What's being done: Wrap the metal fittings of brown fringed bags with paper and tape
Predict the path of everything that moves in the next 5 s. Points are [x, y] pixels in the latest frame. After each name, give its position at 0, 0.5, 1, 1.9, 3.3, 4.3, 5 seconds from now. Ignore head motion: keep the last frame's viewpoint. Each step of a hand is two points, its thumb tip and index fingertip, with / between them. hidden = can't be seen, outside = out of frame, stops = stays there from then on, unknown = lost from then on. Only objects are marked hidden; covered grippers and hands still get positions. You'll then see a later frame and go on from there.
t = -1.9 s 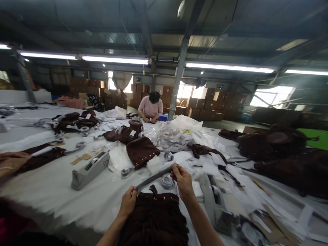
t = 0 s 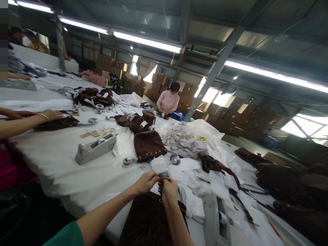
paper-wrapped bag strap: [162, 176] [160, 173] [157, 173] [161, 182] [164, 186] [160, 185] [159, 190]
left hand: [159, 177]/[157, 182] [158, 174]/[160, 176] [157, 174]/[155, 178] [161, 183]/[157, 184] [164, 185]/[162, 187] [162, 179]/[160, 188] [164, 183]/[159, 192]
right hand: [162, 174]/[160, 175] [160, 170]/[163, 174] [158, 178]/[155, 176] [164, 179]/[162, 185] [167, 183]/[166, 188] [162, 187]/[162, 177] [160, 188]/[157, 185]

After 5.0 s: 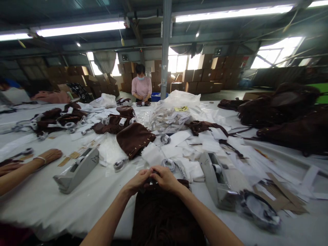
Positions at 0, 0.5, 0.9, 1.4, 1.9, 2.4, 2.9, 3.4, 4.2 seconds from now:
paper-wrapped bag strap: [152, 177] [152, 182] [153, 169] [157, 181] [158, 183] [156, 181] [155, 181] stops
left hand: [154, 168]/[154, 178] [154, 177]/[155, 184] [156, 165]/[155, 171] [159, 179]/[159, 183] [161, 183]/[160, 186] [158, 181]/[159, 183] [155, 181]/[157, 182] [153, 184]/[154, 182] [151, 186]/[151, 182]
right hand: [152, 174]/[149, 173] [151, 179]/[150, 174] [154, 167]/[152, 163] [157, 183]/[155, 177] [159, 184]/[156, 179] [159, 184]/[155, 176] [159, 184]/[154, 176] [174, 194]/[172, 185] [254, 215]/[245, 210]

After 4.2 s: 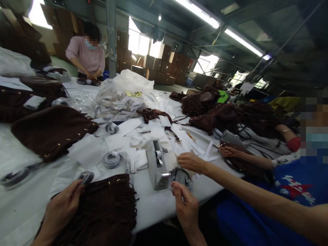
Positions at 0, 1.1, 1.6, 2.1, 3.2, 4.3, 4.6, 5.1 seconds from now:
paper-wrapped bag strap: [86, 178] [86, 178] [87, 179] [65, 174] hidden [73, 173] [75, 173] [78, 172]
small brown cardboard strip: hidden [193, 155] [204, 152] [114, 168] hidden [87, 173] [84, 177] [80, 178]
left hand: [81, 187]/[82, 181] [81, 189]/[83, 182] [82, 185]/[87, 179] [62, 175]/[69, 177] unknown
right hand: [175, 186]/[171, 183] [195, 158]/[197, 159] [202, 150]/[199, 157] [113, 173]/[115, 176] unknown

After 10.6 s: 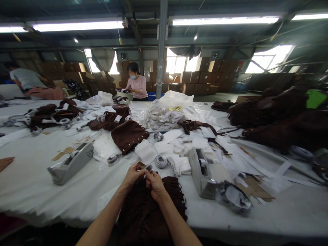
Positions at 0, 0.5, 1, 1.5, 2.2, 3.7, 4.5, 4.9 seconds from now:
paper-wrapped bag strap: [149, 168] [147, 171] [147, 169] [148, 170] [141, 169] [141, 158] stops
left hand: [147, 169]/[143, 165] [147, 172]/[149, 171] [146, 170]/[145, 172] [148, 169]/[145, 172] [143, 173]/[145, 174] [143, 154]/[146, 159] [142, 162]/[145, 162] [142, 162]/[144, 162]
right hand: [145, 170]/[146, 171] [145, 171]/[146, 174] [144, 174]/[145, 175] [146, 183]/[146, 172] [143, 167]/[142, 169] [146, 160]/[138, 153] [144, 160]/[138, 146] [145, 158]/[141, 161]

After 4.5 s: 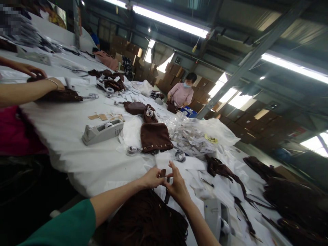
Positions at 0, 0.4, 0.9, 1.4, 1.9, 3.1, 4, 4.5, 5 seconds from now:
paper-wrapped bag strap: [162, 176] [161, 176] [160, 177] [164, 167] [163, 171] [164, 178] [170, 182] stops
piece of clear tape: hidden hidden hidden hidden hidden hidden outside outside [181, 222]
left hand: [163, 180]/[165, 182] [162, 179]/[164, 180] [164, 170]/[163, 177] [164, 167]/[161, 171] [164, 173]/[162, 177] [165, 183]/[163, 178] [171, 186]/[166, 183] [168, 183]/[164, 183] [171, 182]/[165, 185]
right hand: [167, 180]/[169, 162] [167, 177]/[163, 178] [169, 177]/[162, 172] [165, 173]/[164, 170] [163, 174]/[160, 176] [166, 179]/[165, 174] outside outside [187, 227]/[181, 226]

